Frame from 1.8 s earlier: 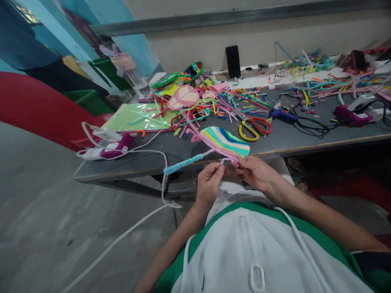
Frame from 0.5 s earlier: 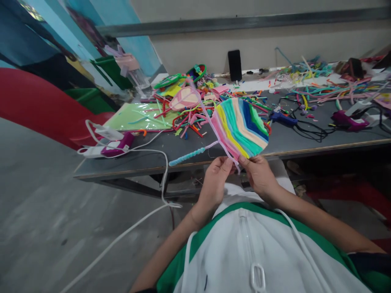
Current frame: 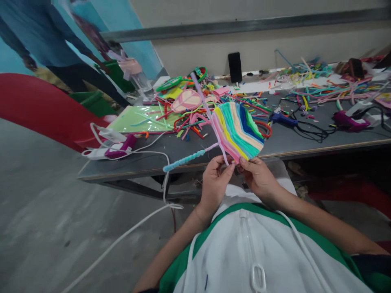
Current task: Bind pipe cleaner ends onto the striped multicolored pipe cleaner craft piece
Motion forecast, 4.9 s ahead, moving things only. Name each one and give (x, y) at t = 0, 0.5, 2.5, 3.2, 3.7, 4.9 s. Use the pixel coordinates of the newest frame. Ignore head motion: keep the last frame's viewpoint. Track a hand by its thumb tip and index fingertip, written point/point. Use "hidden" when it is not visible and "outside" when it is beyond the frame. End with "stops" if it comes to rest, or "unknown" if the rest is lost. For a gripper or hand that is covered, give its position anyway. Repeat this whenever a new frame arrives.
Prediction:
striped multicolored pipe cleaner craft piece: (236, 133) (228, 143) (242, 179) (241, 179) (238, 169) (216, 161)
left hand: (235, 166)/(232, 159) (231, 165)/(232, 163) (240, 165)/(242, 154) (237, 161)/(240, 161) (228, 160)/(230, 146) (239, 165)/(239, 146)
right hand: (240, 159)/(240, 159) (238, 162)/(239, 162) (247, 154)/(244, 150) (249, 158)/(246, 157) (255, 148)/(252, 144) (253, 151)/(253, 146)

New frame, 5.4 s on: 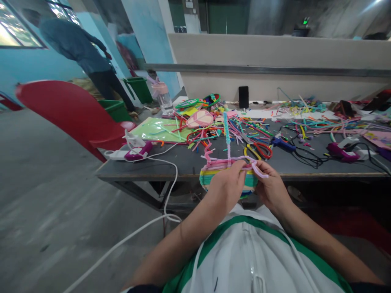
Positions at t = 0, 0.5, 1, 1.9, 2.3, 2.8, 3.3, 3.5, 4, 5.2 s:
striped multicolored pipe cleaner craft piece: (222, 175) (223, 177) (229, 177) (243, 186) (247, 187) (252, 186) (249, 185) (250, 186) (242, 190) (257, 194)
left hand: (244, 173)/(246, 164) (244, 171)/(244, 173) (246, 172)/(247, 169) (247, 168)/(245, 168) (249, 171)/(249, 171) (249, 172)/(251, 169) (244, 173)/(246, 163) (246, 174)/(250, 167) (262, 167)/(258, 172) (262, 172)/(261, 171)
right hand: (254, 167)/(253, 166) (251, 168)/(251, 167) (252, 167)/(250, 167) (253, 166)/(251, 167) (254, 167)/(253, 169) (257, 167)/(254, 165) (259, 166)/(256, 164) (258, 166)/(255, 165) (257, 170)/(253, 173) (262, 169)/(258, 169)

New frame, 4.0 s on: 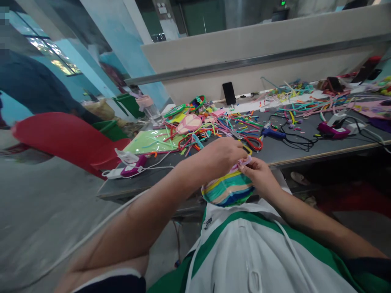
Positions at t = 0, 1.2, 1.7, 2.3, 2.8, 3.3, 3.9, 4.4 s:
striped multicolored pipe cleaner craft piece: (228, 187) (242, 188) (241, 187) (242, 183) (241, 188) (246, 194) (240, 205) (237, 207)
left hand: (242, 162)/(241, 167) (244, 166)/(243, 165) (234, 169)/(234, 172) (233, 167)/(233, 165) (233, 170)/(231, 173) (187, 140)/(185, 126) (242, 197)/(239, 194) (249, 182)/(249, 181)
right hand: (239, 165)/(238, 168) (245, 163)/(243, 164) (245, 166)/(243, 167) (249, 165)/(247, 164) (250, 169)/(247, 167) (265, 170)/(259, 168) (254, 182)/(249, 181) (251, 184)/(245, 181)

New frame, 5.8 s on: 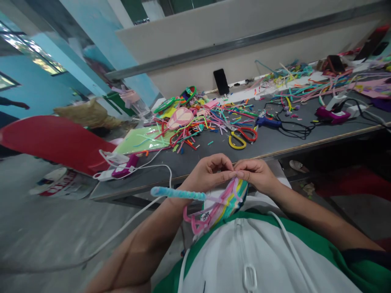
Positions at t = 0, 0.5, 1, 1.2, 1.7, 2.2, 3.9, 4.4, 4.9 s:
striped multicolored pipe cleaner craft piece: (226, 203) (224, 203) (226, 202) (226, 202) (223, 204) (227, 202) (232, 204) (231, 199) (235, 193)
left hand: (237, 176)/(231, 172) (221, 192)/(229, 188) (227, 193)/(229, 195) (221, 188)/(220, 188) (229, 167)/(224, 169) (227, 163)/(224, 163) (261, 179)/(262, 185) (242, 164)/(250, 154) (224, 168)/(233, 166)
right hand: (236, 175)/(233, 177) (234, 170)/(232, 173) (234, 172)/(233, 173) (234, 173)/(233, 174) (233, 178)/(231, 178) (236, 174)/(235, 176) (236, 186)/(238, 181) (240, 169)/(240, 171) (245, 155)/(244, 156)

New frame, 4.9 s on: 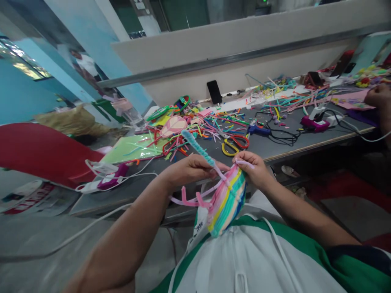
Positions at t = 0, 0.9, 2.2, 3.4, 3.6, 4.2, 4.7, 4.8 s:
striped multicolored pipe cleaner craft piece: (227, 199) (224, 201) (224, 205) (234, 199) (221, 192) (222, 202) (224, 205) (224, 205)
left hand: (217, 175)/(225, 173) (227, 174)/(229, 175) (226, 164)/(227, 168) (233, 163)/(229, 162) (225, 159)/(225, 158) (226, 166)/(225, 169) (229, 172)/(224, 170) (229, 172)/(224, 171)
right hand: (237, 162)/(236, 163) (238, 164)/(237, 166) (235, 169)/(239, 171) (236, 157)/(236, 155) (239, 156)/(235, 149) (231, 167)/(227, 163) (231, 164)/(229, 163) (231, 164)/(228, 163)

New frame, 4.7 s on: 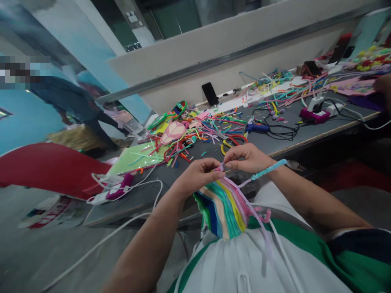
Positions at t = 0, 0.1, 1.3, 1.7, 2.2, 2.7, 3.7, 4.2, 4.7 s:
striped multicolored pipe cleaner craft piece: (223, 208) (223, 208) (224, 207) (224, 207) (199, 190) (202, 188) (209, 141) (219, 154) (239, 158)
left hand: (225, 174)/(222, 173) (226, 175)/(222, 174) (223, 176)/(223, 175) (224, 175)/(221, 176) (208, 164)/(208, 162) (218, 164)/(216, 154) (218, 166)/(216, 163) (207, 174)/(211, 174) (163, 170)/(156, 161)
right hand: (227, 166)/(226, 165) (227, 166)/(225, 165) (229, 167)/(230, 169) (229, 168)/(231, 171) (249, 142)/(245, 137) (218, 170)/(221, 168) (233, 148)/(232, 146) (246, 151)/(245, 124) (244, 151)/(243, 146)

